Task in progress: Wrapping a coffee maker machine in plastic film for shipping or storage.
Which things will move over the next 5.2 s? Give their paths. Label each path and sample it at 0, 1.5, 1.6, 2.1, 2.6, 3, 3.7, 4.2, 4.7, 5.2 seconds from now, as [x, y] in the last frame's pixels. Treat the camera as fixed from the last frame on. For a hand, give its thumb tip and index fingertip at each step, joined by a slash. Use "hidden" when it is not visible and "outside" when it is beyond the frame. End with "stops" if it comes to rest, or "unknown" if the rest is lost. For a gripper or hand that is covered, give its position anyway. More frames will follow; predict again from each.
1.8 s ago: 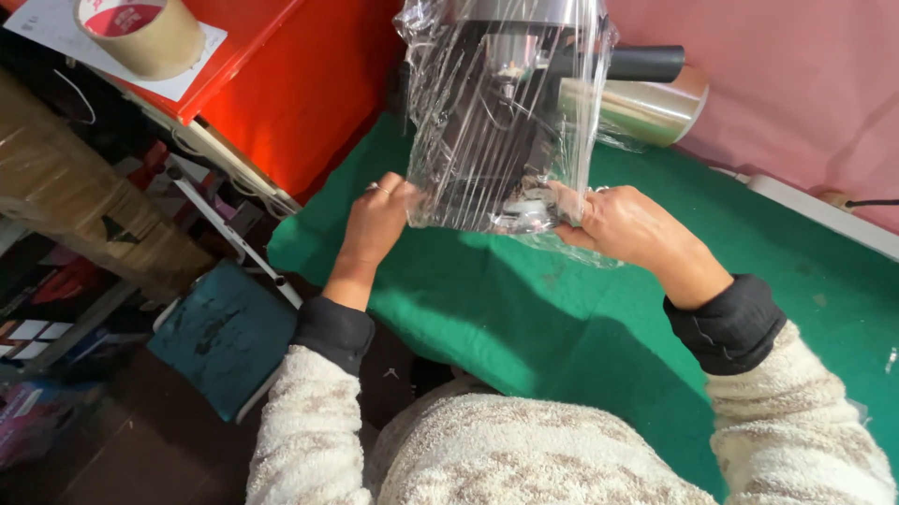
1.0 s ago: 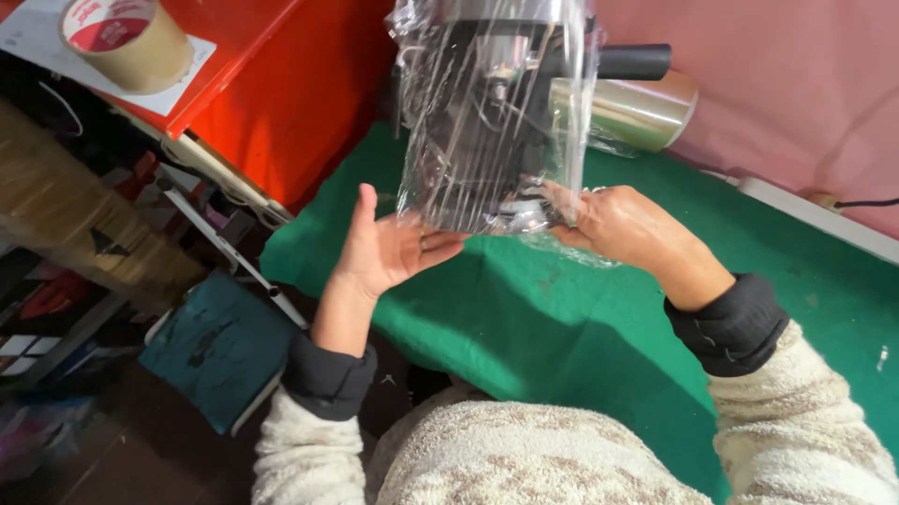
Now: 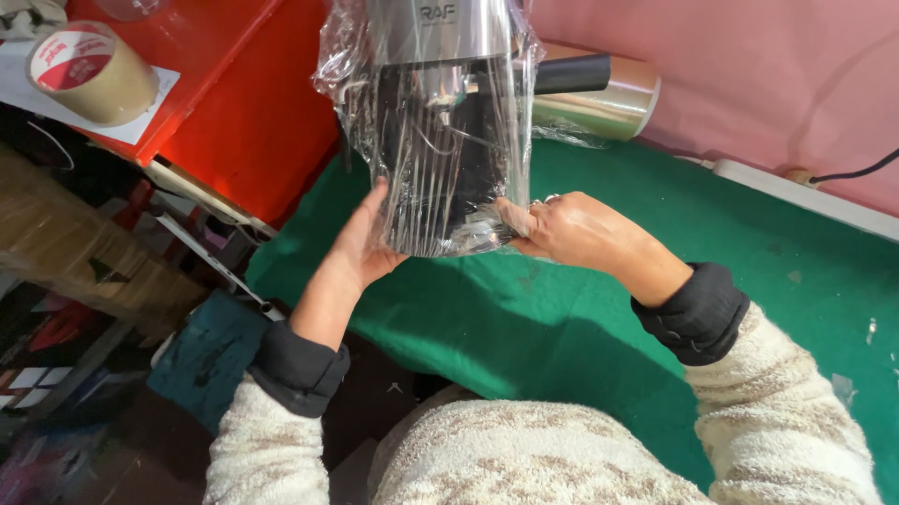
black and silver coffee maker: [444, 112] [389, 102] [379, 96] [419, 123] [402, 153] [424, 174] [424, 170] [436, 172] [430, 176] [428, 173]
clear plastic film sheet: [438, 126] [399, 120] [393, 114] [419, 136] [407, 152] [430, 170] stops
left hand: [385, 182]/[421, 190] [397, 209]/[414, 207] [393, 206]/[407, 204] [412, 227]/[423, 229] [399, 264]/[403, 256] [393, 281]/[392, 262] [396, 275]/[394, 255] [386, 263]/[394, 250] [390, 262]/[379, 238] [390, 253]/[371, 230]
right hand: [516, 244]/[504, 200] [531, 237]/[536, 212] [532, 240]/[541, 227] [522, 180]/[525, 170] [533, 169]/[533, 175] [540, 201]/[559, 215] [550, 208]/[559, 201] [526, 215]/[525, 212] [502, 246]/[497, 231] [494, 256]/[487, 245]

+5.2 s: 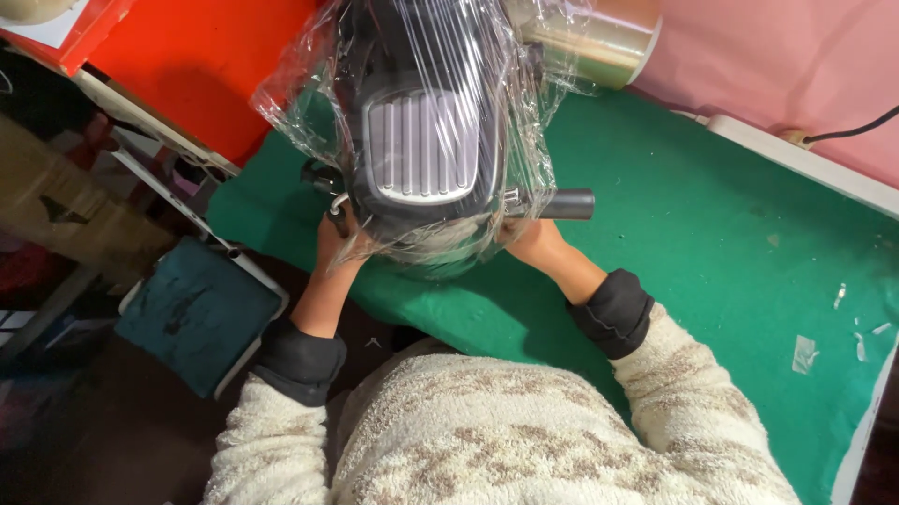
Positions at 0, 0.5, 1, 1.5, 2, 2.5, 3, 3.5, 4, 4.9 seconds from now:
left hand: [383, 216]/[362, 190] [383, 212]/[370, 190] [373, 227]/[370, 220] [377, 226]/[372, 219] [379, 222]/[368, 211] [385, 227]/[371, 200] [396, 227]/[391, 190] [398, 252]/[394, 234] [403, 245]/[398, 199] [406, 239]/[411, 207]
right hand: [494, 225]/[487, 213] [492, 221]/[485, 218] [500, 231]/[490, 215] [487, 225]/[476, 214] [494, 223]/[485, 214] [492, 217]/[488, 209] [482, 222]/[476, 209] [476, 230]/[481, 222] [477, 233]/[478, 222] [471, 233]/[459, 215]

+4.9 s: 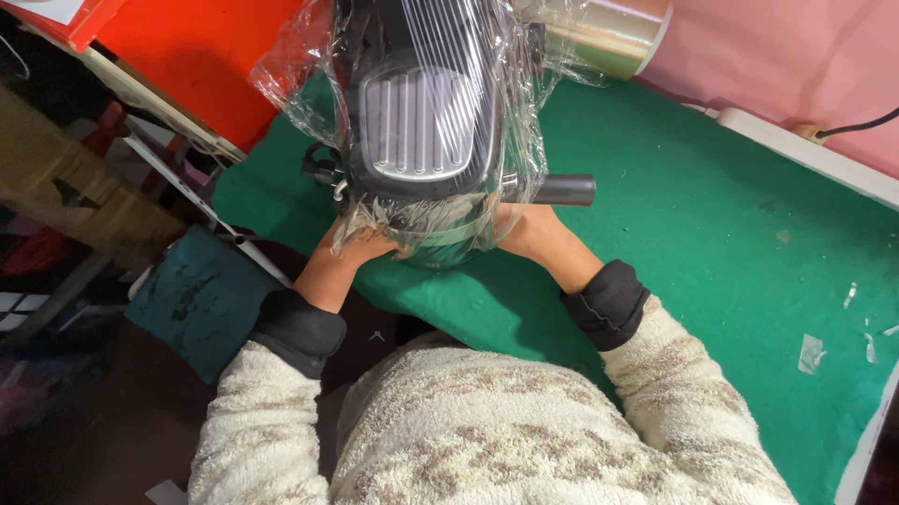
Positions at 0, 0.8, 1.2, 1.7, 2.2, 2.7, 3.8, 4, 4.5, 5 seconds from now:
black and silver coffee maker: [424, 118] [425, 127] [424, 121] [452, 122] [454, 115] [448, 116] [441, 118] [439, 120] [440, 120] [447, 113]
clear plastic film sheet: [427, 118] [429, 126] [430, 119] [463, 123] [465, 118] [460, 119] [449, 120] [447, 122] [447, 122] [455, 117]
left hand: [411, 228]/[416, 196] [388, 246]/[391, 214] [387, 226]/[389, 205] [365, 221]/[350, 218] [384, 196]/[374, 197] [381, 205]/[373, 200] [392, 210]/[383, 190] [398, 219]/[386, 188] [399, 217]/[397, 186] [377, 236]/[388, 211]
right hand: [477, 223]/[466, 204] [487, 228]/[472, 203] [482, 223]/[463, 204] [478, 229]/[461, 212] [480, 222]/[465, 202] [480, 219]/[461, 200] [481, 225]/[462, 205] [479, 225]/[460, 205] [478, 223]/[460, 203] [494, 211]/[475, 195]

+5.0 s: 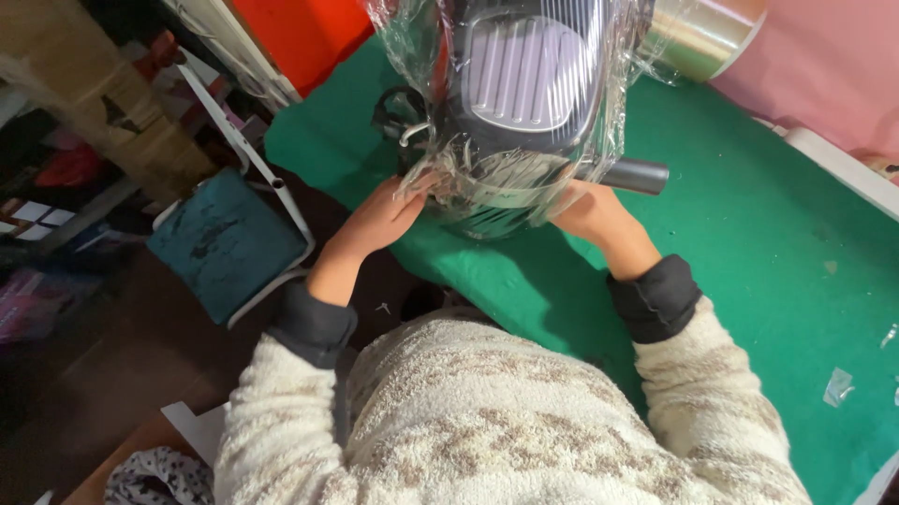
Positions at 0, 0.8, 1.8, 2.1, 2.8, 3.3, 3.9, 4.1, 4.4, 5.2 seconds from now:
black and silver coffee maker: [525, 84] [539, 86] [539, 86] [539, 86] [539, 86] [539, 86] [539, 86] [539, 86] [539, 86] [574, 37]
clear plastic film sheet: [525, 93] [527, 106] [529, 91] [529, 94] [517, 84] [531, 73] [545, 85] [533, 100] [531, 108] [547, 52]
left hand: [425, 199]/[441, 177] [439, 225]/[442, 214] [401, 177]/[397, 178] [392, 172]/[390, 171] [426, 179]/[402, 164] [373, 155]/[358, 74] outside outside/[434, 10] outside [677, 156]/[701, 45]
right hand: [545, 196]/[528, 176] [581, 240]/[575, 230] [599, 179]/[603, 158] [609, 176]/[604, 159] [590, 157]/[593, 140] [793, 77]/[797, 37] outside outside/[701, 1] outside/[670, 24] [624, 180]/[606, 129]

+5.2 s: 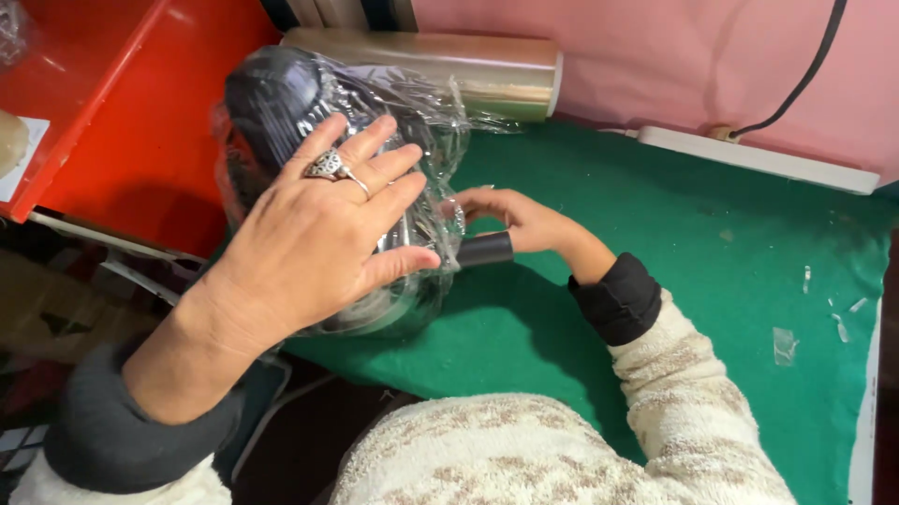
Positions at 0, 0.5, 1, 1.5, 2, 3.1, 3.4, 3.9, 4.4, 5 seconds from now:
black and silver coffee maker: [337, 194] [338, 175] [337, 167] [307, 228] stops
clear plastic film sheet: [351, 188] [345, 174] [345, 165] [369, 184] [366, 194] [369, 217] [369, 212] [373, 215] [366, 220] [366, 214]
left hand: [430, 265]/[413, 178] [423, 245]/[402, 180] [424, 275]/[418, 223] [267, 389]/[199, 326] [330, 344]/[321, 339] [289, 367]/[318, 326] [218, 331]/[312, 295] [263, 291]/[283, 309] [256, 290]/[278, 309] [256, 284]/[268, 310]
right hand: [473, 248]/[444, 212] [431, 291]/[429, 272] [443, 282]/[437, 258] [448, 307]/[443, 299] [447, 313]/[439, 272] [470, 338]/[459, 305] [475, 291]/[462, 285] [520, 256]/[495, 274] [510, 255]/[495, 265] [509, 250]/[503, 257]

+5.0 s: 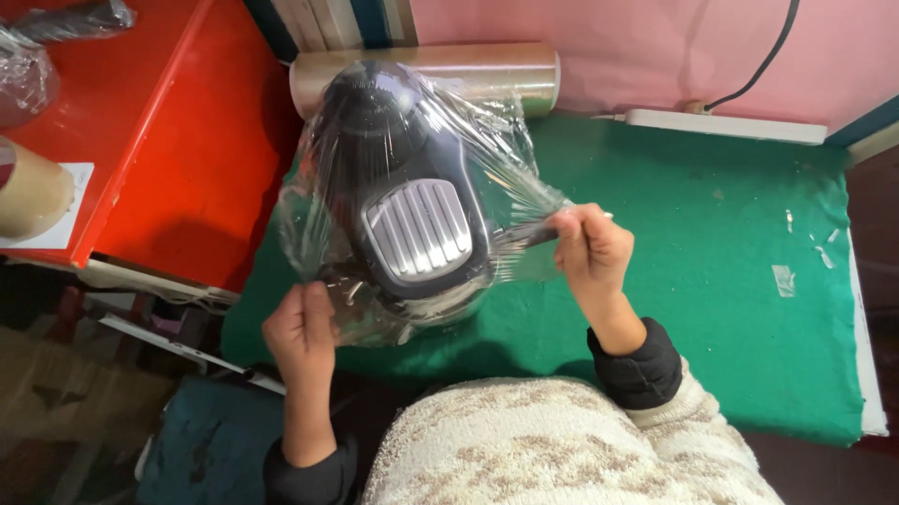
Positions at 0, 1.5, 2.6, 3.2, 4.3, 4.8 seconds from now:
clear plastic film sheet: [413, 205] [417, 190] [417, 193] [411, 210] [416, 226] [409, 214]
left hand: [313, 287]/[324, 313] [410, 318]/[406, 327] [427, 311]/[414, 292] [404, 446]/[324, 320] [342, 180]/[309, 126] [330, 194]/[304, 139]
right hand: [560, 219]/[552, 228] [487, 287]/[487, 278] [488, 305]/[488, 302] [565, 369]/[570, 337] [411, 131]/[406, 54] [430, 126]/[426, 71]

